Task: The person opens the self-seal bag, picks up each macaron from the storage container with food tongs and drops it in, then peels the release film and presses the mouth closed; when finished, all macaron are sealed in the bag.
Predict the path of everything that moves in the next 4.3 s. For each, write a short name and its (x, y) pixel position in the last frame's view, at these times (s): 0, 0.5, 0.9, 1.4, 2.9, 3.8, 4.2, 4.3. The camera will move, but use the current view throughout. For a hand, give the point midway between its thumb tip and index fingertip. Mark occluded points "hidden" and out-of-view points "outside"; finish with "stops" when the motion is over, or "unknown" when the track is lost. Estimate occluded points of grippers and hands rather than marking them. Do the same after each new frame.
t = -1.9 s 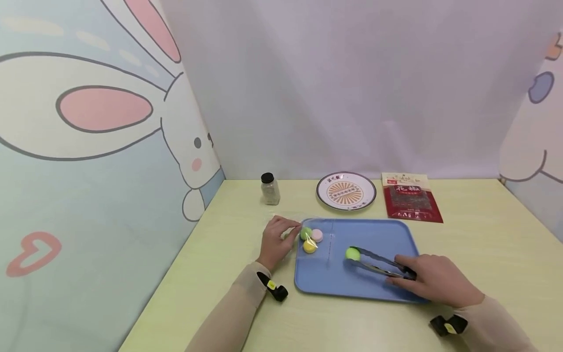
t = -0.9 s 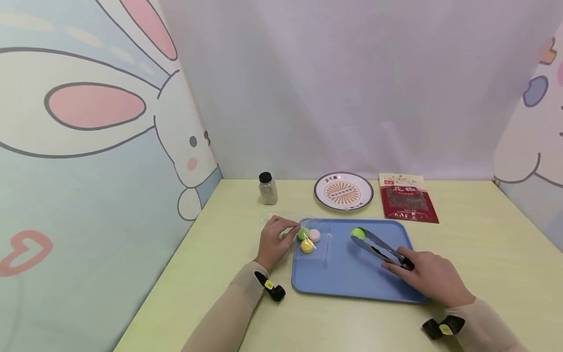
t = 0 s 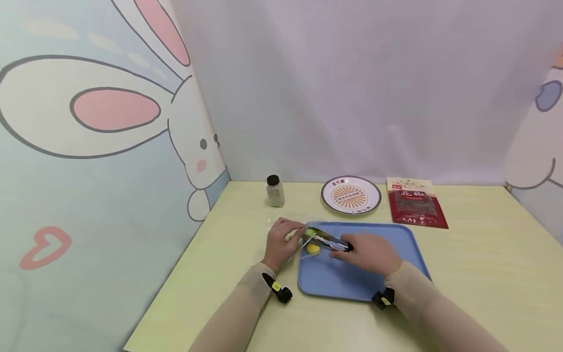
metal food tongs with black handles: (331, 242) (328, 254) (329, 254) (330, 253) (470, 266) stops
green macaron: (311, 233) (302, 251) (302, 251) (303, 252) stops
left hand: (306, 229) (306, 231) (307, 232) (308, 233) (317, 226) (330, 228) (318, 211) (310, 202)
right hand: (342, 259) (335, 267) (336, 267) (337, 266) (374, 259) (312, 274) (321, 265) (326, 257)

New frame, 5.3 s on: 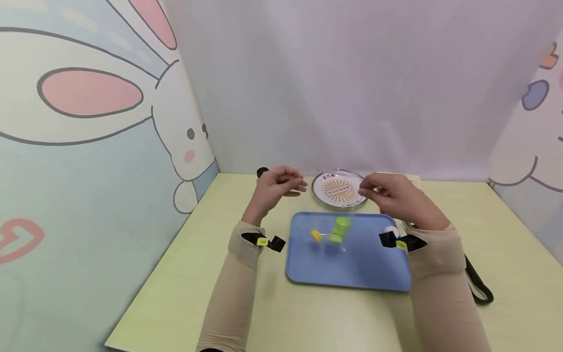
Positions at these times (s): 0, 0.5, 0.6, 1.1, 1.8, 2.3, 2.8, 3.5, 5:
clear self-seal bag with macarons: (333, 213) (350, 213) (356, 213) (360, 213) (356, 221) (354, 223) (354, 224) (353, 224) (352, 231)
green macaron: (343, 224) (365, 220) (373, 220) (372, 226) (376, 232) (376, 234) (376, 234) (376, 234) (375, 241)
left hand: (303, 180) (320, 191) (327, 193) (338, 193) (339, 193) (341, 200) (342, 202) (341, 207) (341, 212)
right hand: (362, 195) (383, 192) (389, 190) (385, 182) (336, 194) (338, 198) (340, 199) (341, 202) (338, 209)

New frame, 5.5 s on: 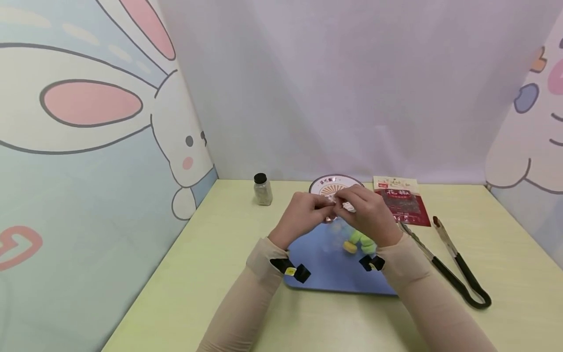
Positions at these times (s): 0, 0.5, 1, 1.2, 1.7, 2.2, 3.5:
clear self-seal bag with macarons: (345, 234) (345, 234) (344, 234) (347, 228) (344, 235) (344, 235) (277, 217)
green macaron: (367, 242) (366, 241) (365, 242) (364, 238) (365, 239) (363, 240) (287, 231)
left hand: (338, 211) (336, 211) (337, 210) (337, 211) (337, 213) (338, 214) (284, 183)
right hand: (339, 201) (335, 210) (336, 204) (350, 193) (336, 210) (335, 209) (395, 229)

